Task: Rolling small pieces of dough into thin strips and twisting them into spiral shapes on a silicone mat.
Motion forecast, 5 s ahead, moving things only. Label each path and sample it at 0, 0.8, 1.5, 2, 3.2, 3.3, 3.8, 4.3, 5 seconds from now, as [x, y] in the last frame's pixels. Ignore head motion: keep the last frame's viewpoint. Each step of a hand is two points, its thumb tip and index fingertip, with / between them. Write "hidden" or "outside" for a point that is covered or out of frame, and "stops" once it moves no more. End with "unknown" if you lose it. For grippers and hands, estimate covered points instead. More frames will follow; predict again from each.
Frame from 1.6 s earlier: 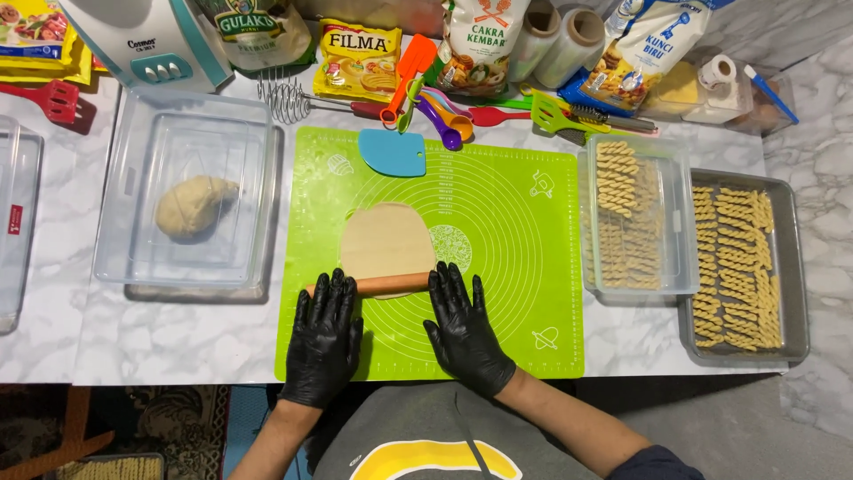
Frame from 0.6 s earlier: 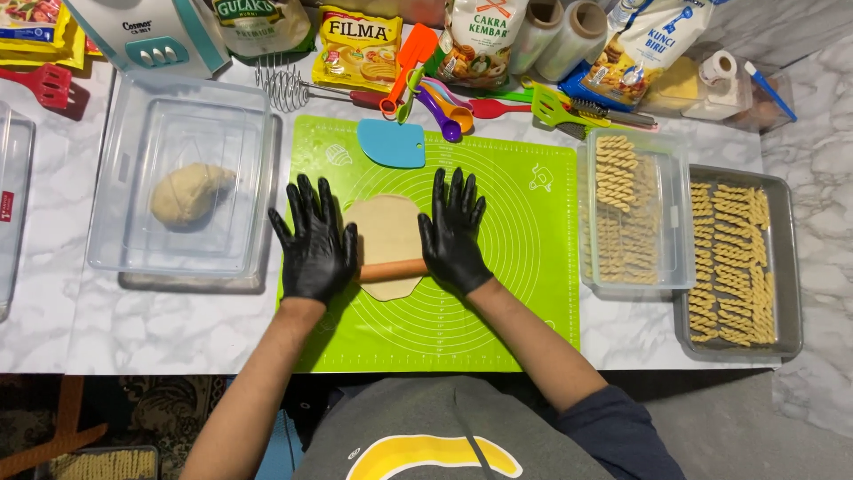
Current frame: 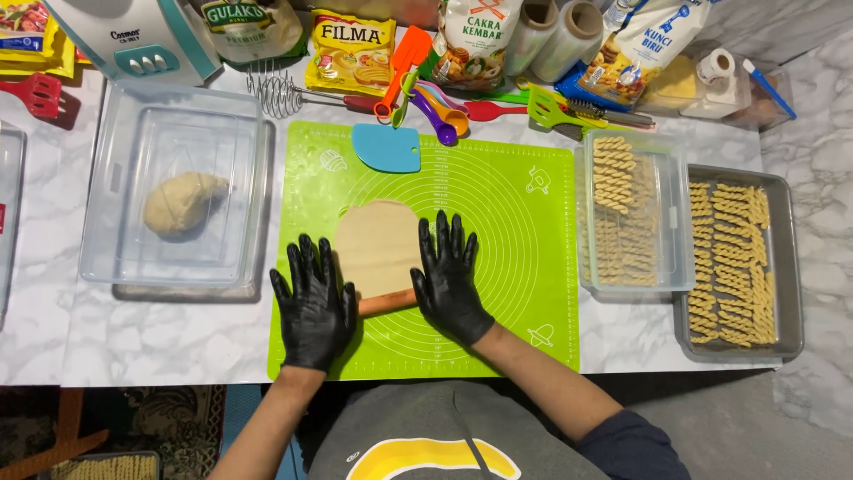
wooden rolling pin: [381, 304] [376, 287] [377, 229] [376, 230] [390, 312] [422, 277] [503, 216] [509, 225] [509, 225]
flattened dough sheet: [378, 251] [376, 255] [384, 257] [384, 257] [387, 254] [388, 252] [388, 256] [396, 279] [374, 252]
left hand: [351, 286]/[329, 242] [349, 270]/[317, 226] [353, 182]/[330, 138] [358, 191]/[329, 145] [358, 229]/[361, 211] [372, 212]/[374, 192] [392, 210]/[388, 198] [373, 253]/[366, 243] [335, 225]/[323, 213]
right hand: [412, 267]/[419, 221] [408, 245]/[423, 200] [397, 163]/[418, 119] [398, 169]/[409, 125] [439, 301]/[432, 280] [467, 283]/[464, 263] [520, 249]/[533, 228] [409, 281]/[413, 272] [405, 234]/[412, 220]

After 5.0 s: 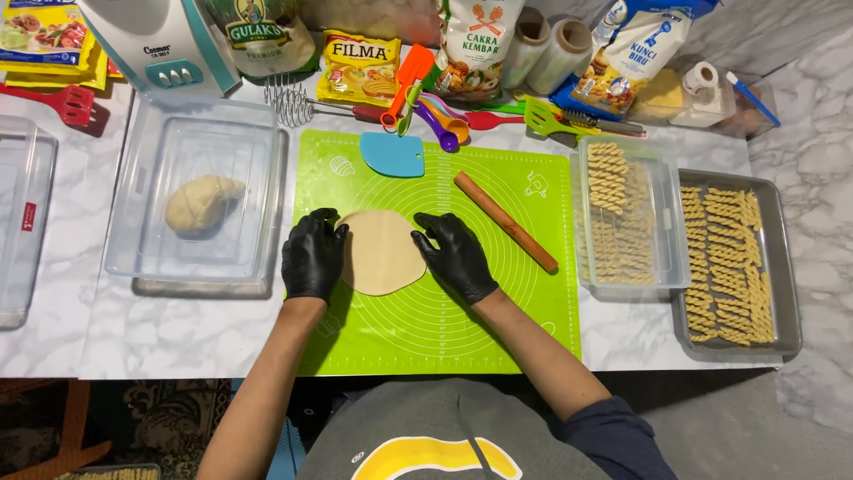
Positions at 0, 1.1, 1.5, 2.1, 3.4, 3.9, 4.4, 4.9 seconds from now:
wooden rolling pin: [507, 223] [385, 282] [384, 264] [384, 256] [379, 228] [373, 191] [383, 249] [382, 268]
left hand: [344, 228]/[334, 217] [363, 275]/[340, 238] [354, 244]/[326, 204] [354, 240]/[324, 201] [352, 206]/[317, 163] [335, 128]/[308, 88] [363, 260]/[340, 218] [361, 292]/[337, 249]
right hand: [411, 234]/[418, 220] [407, 287]/[400, 265] [415, 222]/[424, 181] [411, 218]/[420, 176] [402, 189]/[416, 147] [392, 118]/[409, 79] [405, 248]/[419, 203] [405, 289]/[413, 244]

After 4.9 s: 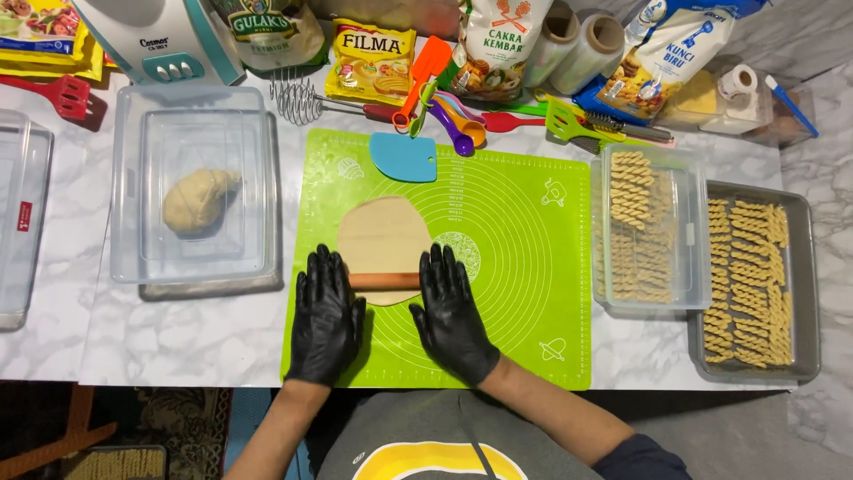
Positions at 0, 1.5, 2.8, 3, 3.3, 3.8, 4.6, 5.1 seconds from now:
wooden rolling pin: [386, 281] [394, 321] [394, 295] [399, 320] [394, 330] [396, 276] [385, 221] [385, 229]
left hand: [365, 301]/[340, 256] [361, 306]/[350, 261] [367, 271]/[339, 225] [375, 320]/[354, 276] [371, 343]/[359, 320] [374, 267]/[349, 221] [346, 168]/[307, 125] [351, 192]/[318, 146]
right hand: [411, 301]/[419, 255] [423, 295]/[419, 250] [417, 257]/[426, 211] [423, 307]/[424, 261] [422, 331]/[417, 306] [423, 254]/[438, 208] [408, 160]/[428, 117] [410, 196]/[427, 153]

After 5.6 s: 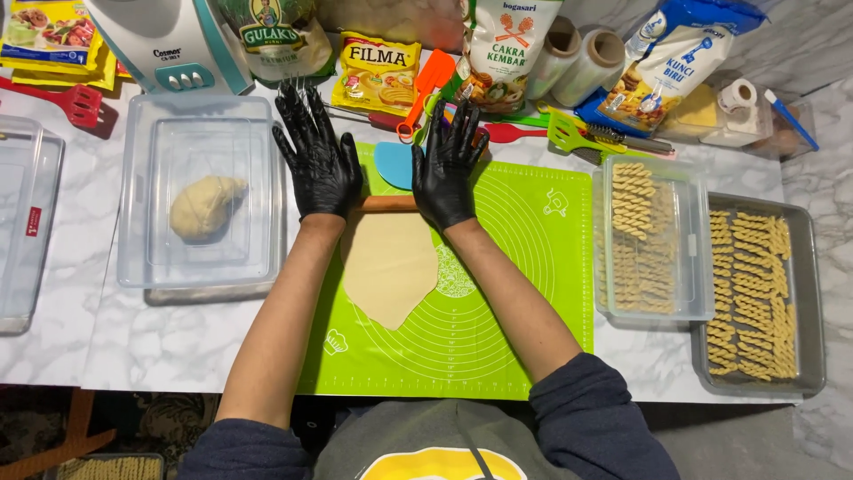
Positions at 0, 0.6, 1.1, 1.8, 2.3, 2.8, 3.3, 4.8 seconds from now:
wooden rolling pin: [389, 204] [388, 194] [390, 260] [397, 283] [392, 284] [395, 343] [511, 256] [535, 257]
flattened dough sheet: [391, 264] [389, 261] [388, 259] [388, 258] [387, 257] [388, 259] [391, 258] [412, 329]
left hand: [347, 137]/[314, 96] [348, 123]/[318, 84] [367, 271]/[340, 226] [350, 315]/[351, 274] [354, 248]/[327, 205] [349, 325]/[338, 284] [386, 196]/[386, 190] [351, 328]/[348, 297]
right hand: [414, 146]/[436, 107] [412, 134]/[435, 95] [409, 279]/[420, 234] [420, 318]/[418, 276] [419, 245]/[425, 201] [423, 342]/[413, 315] [527, 285]/[534, 270] [438, 306]/[440, 301]

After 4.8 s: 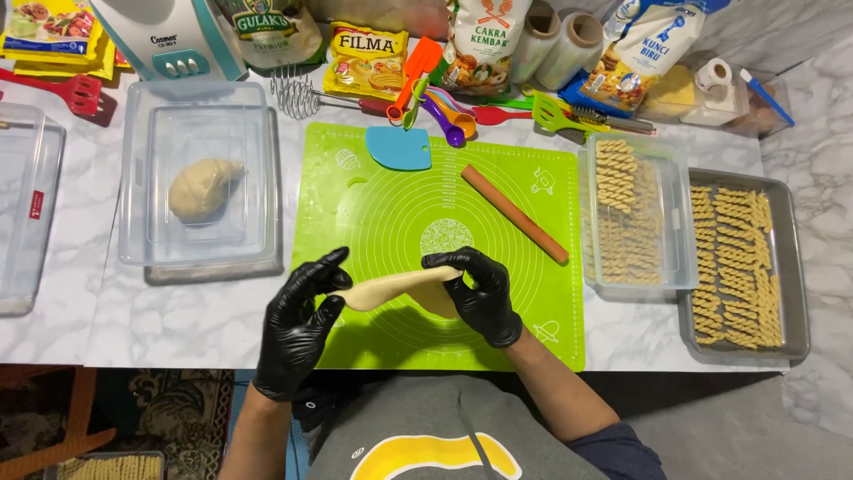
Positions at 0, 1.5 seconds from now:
left hand: [344, 288]/[341, 258] [370, 256]/[363, 253]
right hand: [427, 266]/[429, 262] [410, 258]/[406, 249]

